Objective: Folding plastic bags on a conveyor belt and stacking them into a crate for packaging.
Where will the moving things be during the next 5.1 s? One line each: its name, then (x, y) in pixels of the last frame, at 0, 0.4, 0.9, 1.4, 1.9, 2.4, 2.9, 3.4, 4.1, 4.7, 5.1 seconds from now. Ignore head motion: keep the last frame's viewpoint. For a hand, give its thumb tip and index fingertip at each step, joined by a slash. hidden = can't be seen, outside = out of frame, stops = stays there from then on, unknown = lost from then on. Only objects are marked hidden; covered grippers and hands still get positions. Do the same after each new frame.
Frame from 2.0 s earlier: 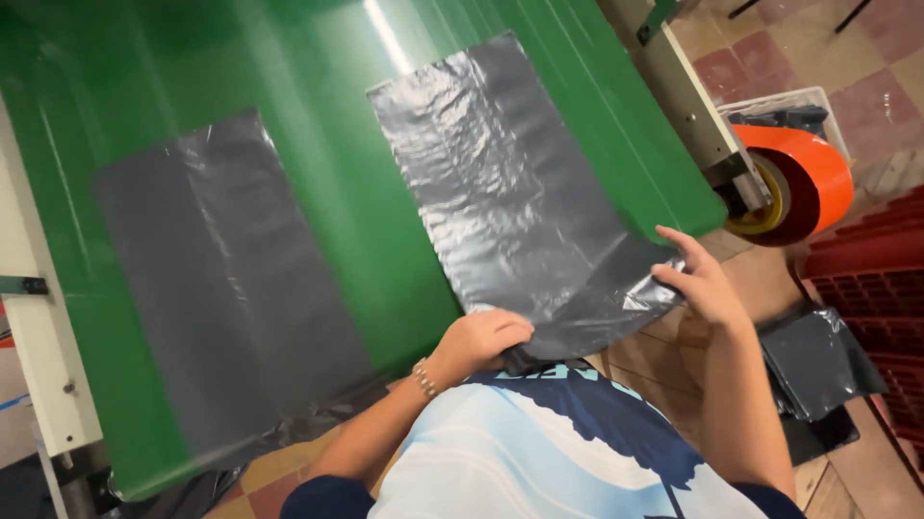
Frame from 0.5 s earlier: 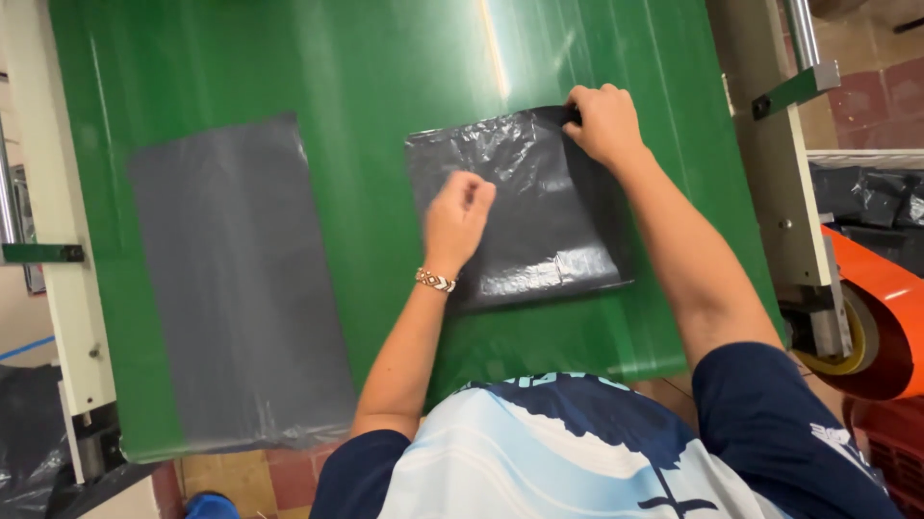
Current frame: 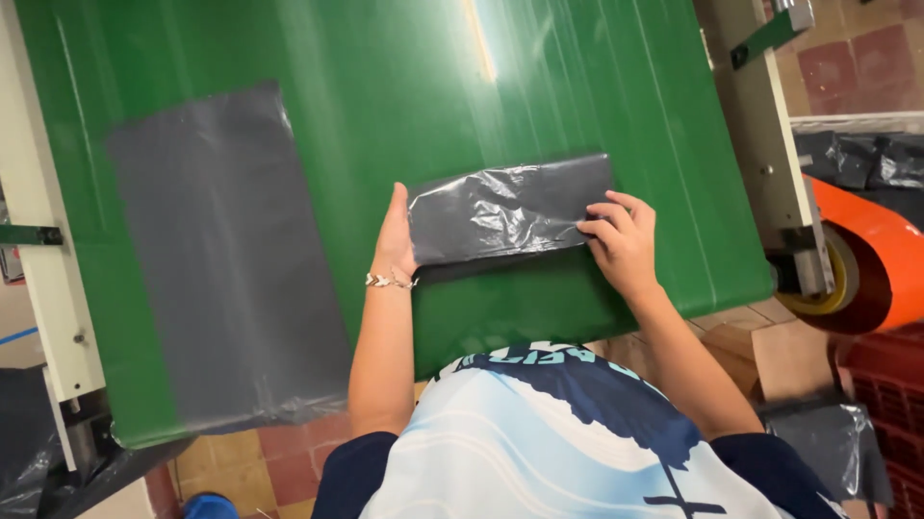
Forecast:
dark gray plastic bag: (510, 213) (517, 224) (509, 223) (524, 231) (551, 221) (535, 230) stops
dark gray plastic bag: (228, 262) (228, 262) (228, 262) (228, 262) (228, 262) (228, 262) (228, 262) (223, 257) (237, 193) (224, 191) (225, 227)
left hand: (402, 186)/(442, 191) (474, 219)/(446, 185) (477, 283)/(447, 224) (495, 300)/(486, 297) (506, 213)/(491, 221) (431, 348)/(398, 302) (274, 432)/(247, 382) (85, 282)/(178, 307) (122, 201)/(124, 211) (174, 202)/(178, 201) (51, 212)/(142, 211)
right hand: (588, 229)/(581, 229) (554, 253)/(563, 224) (557, 202)/(588, 146) (492, 298)/(485, 282) (576, 242)/(569, 240) (535, 298)/(535, 280) (315, 404)/(279, 408) (273, 300)/(273, 289) (248, 118)/(254, 77) (219, 109)/(247, 97) (278, 226)/(259, 223)

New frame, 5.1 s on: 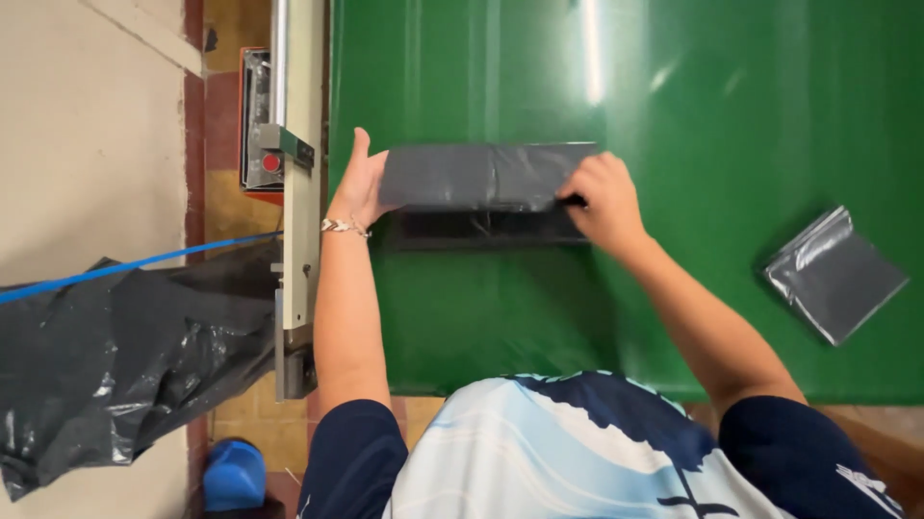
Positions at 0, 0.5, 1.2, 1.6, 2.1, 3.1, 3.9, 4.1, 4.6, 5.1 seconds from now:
dark gray plastic bag: (488, 187) (487, 196) (507, 261) (516, 217) (539, 234) (792, 256) (862, 454) (879, 505) outside outside
left hand: (360, 130)/(420, 150) (431, 259)/(429, 229) (509, 271)/(515, 285) (484, 200)/(485, 204) (534, 225)/(526, 218) (811, 238)/(792, 213) outside outside outside outside
right hand: (568, 202)/(567, 195) (569, 231)/(565, 236) (520, 318)/(513, 308) (547, 247)/(540, 242) (561, 267)/(572, 246) (844, 291)/(902, 263) outside outside outside outside

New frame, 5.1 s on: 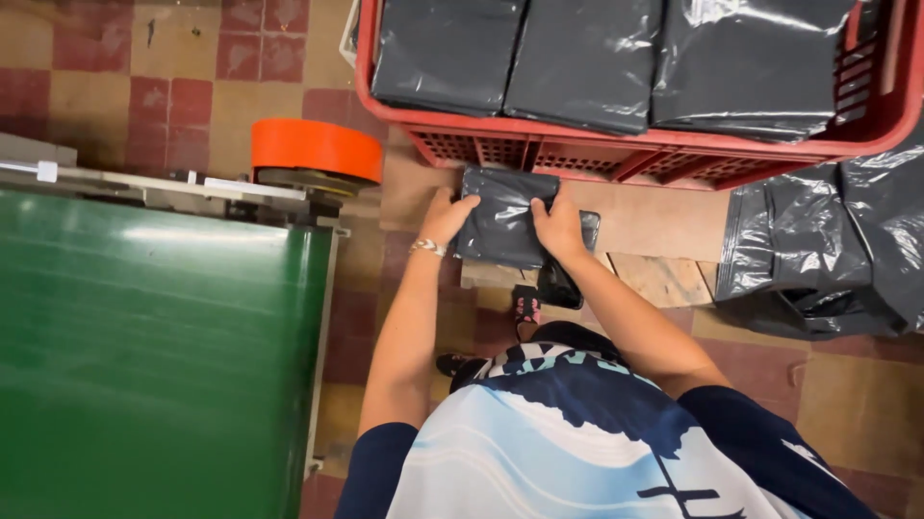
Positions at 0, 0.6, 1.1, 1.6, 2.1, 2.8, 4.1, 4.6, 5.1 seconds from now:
dark gray plastic bag: (505, 216) (495, 232) (470, 280) (783, 80) outside outside outside hidden hidden
stack of folded gray plastic bags: (507, 219) (495, 229) (473, 272) (800, 51) outside outside outside hidden hidden
left hand: (481, 199)/(451, 191) (484, 218)/(460, 204) (444, 264)/(429, 253) (723, 42)/outside outside outside outside (378, 348)/(313, 309) (313, 437)/(279, 434)
right hand: (532, 200)/(550, 186) (516, 206)/(532, 204) (496, 266)/(507, 237) (867, 19)/outside outside outside outside (492, 161)/(470, 132) (310, 404)/(247, 386)

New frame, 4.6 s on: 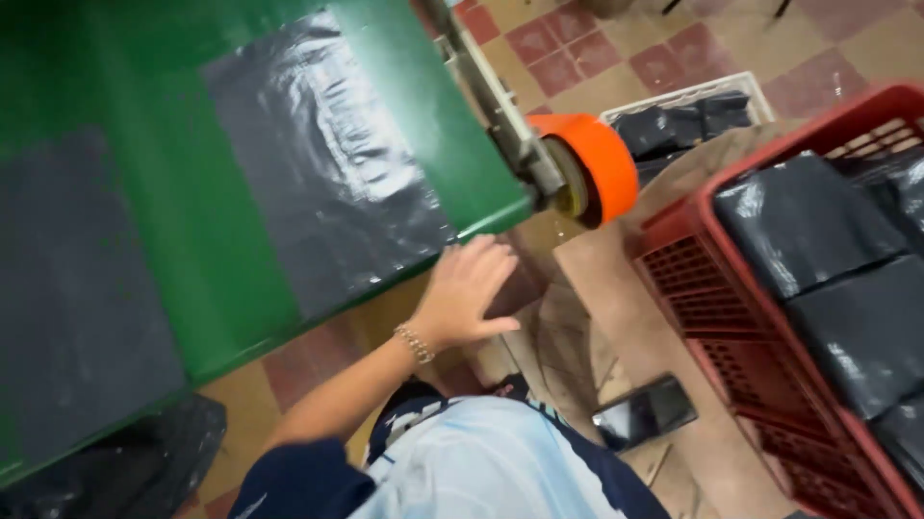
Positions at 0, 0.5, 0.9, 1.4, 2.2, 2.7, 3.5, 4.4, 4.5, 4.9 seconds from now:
dark gray plastic bag: (329, 166) (329, 166) (301, 176) (300, 186) (300, 184) (288, 207) (283, 210) (326, 207) (327, 206) (317, 204)
left hand: (518, 332)/(517, 262) (346, 315)/(336, 287) (290, 318)/(289, 314) (169, 148)/(191, 154) (252, 165)/(254, 160) (190, 205)/(226, 202) (274, 240)/(243, 203) (271, 175)/(297, 201) (286, 188)/(289, 205) (273, 207)/(248, 196)
right hand: (761, 329)/(771, 298) (387, 297)/(378, 241) (423, 295)/(410, 263) (323, 121)/(325, 110) (324, 109)/(324, 100) (339, 202)/(324, 198) (292, 209)/(300, 160) (350, 228)/(347, 224) (349, 219)/(344, 212) (353, 230)/(357, 204)

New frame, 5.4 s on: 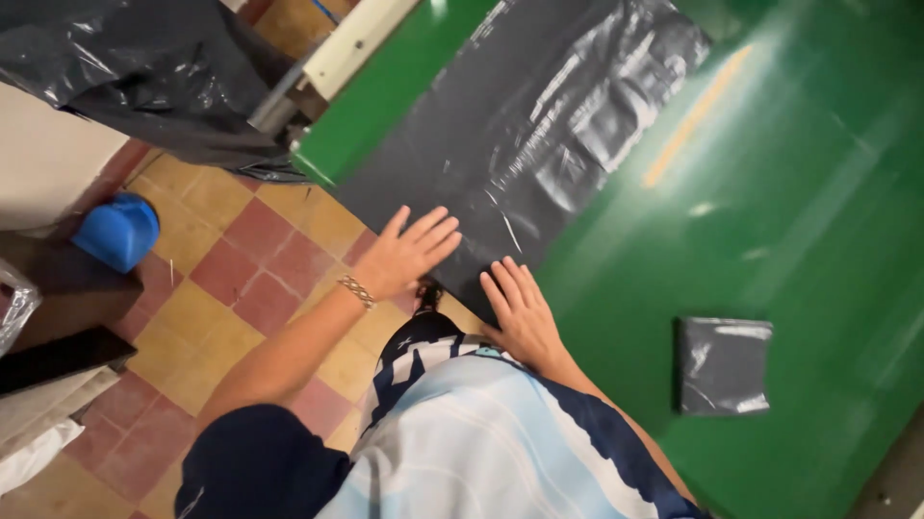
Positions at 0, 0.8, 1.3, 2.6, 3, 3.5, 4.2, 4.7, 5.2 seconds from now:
dark gray plastic bag: (520, 144) (530, 124) (591, 77) (553, 92) (552, 87) (546, 95) (548, 152) (546, 151) (694, 318)
left hand: (410, 283)/(461, 237) (446, 136)/(440, 124) outside outside (566, 69)/(581, 32) (482, 91)/(485, 63) (537, 81)/(521, 131) (556, 115)/(549, 96) (729, 295)/(716, 277)
right hand: (481, 324)/(484, 275) (493, 264)/(514, 240) (705, 61)/(713, 59) (600, 134)/(597, 128) (555, 95)/(588, 55) (581, 118)/(628, 82) (542, 184)/(533, 182) (565, 162)/(557, 166) (720, 362)/(786, 384)

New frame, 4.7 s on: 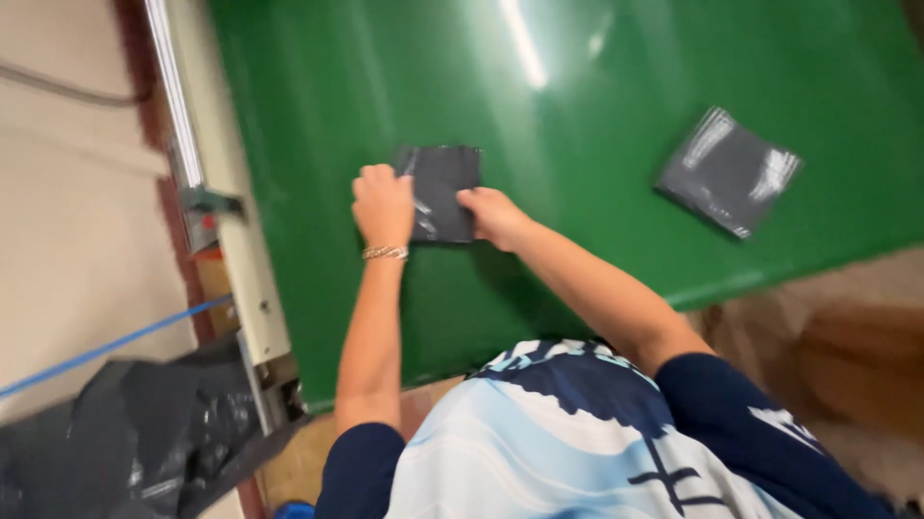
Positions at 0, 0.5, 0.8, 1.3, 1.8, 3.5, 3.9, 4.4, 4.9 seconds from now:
dark gray plastic bag: (437, 193) (686, 163) (742, 163) (774, 178) outside hidden hidden hidden hidden
left hand: (410, 179)/(390, 178) (656, 136)/(632, 135) (723, 126)/(694, 126) (760, 144)/(745, 131) outside (615, 259)/(611, 253) (513, 301)/(510, 296) (514, 301)/(512, 290) (561, 292)/(563, 282)
right hand: (453, 191)/(455, 195) (715, 179)/(777, 132) (769, 174)/(821, 137) (804, 176)/(856, 111) outside outside (640, 204)/(655, 176) (569, 248)/(574, 209) (487, 332)/(466, 298)

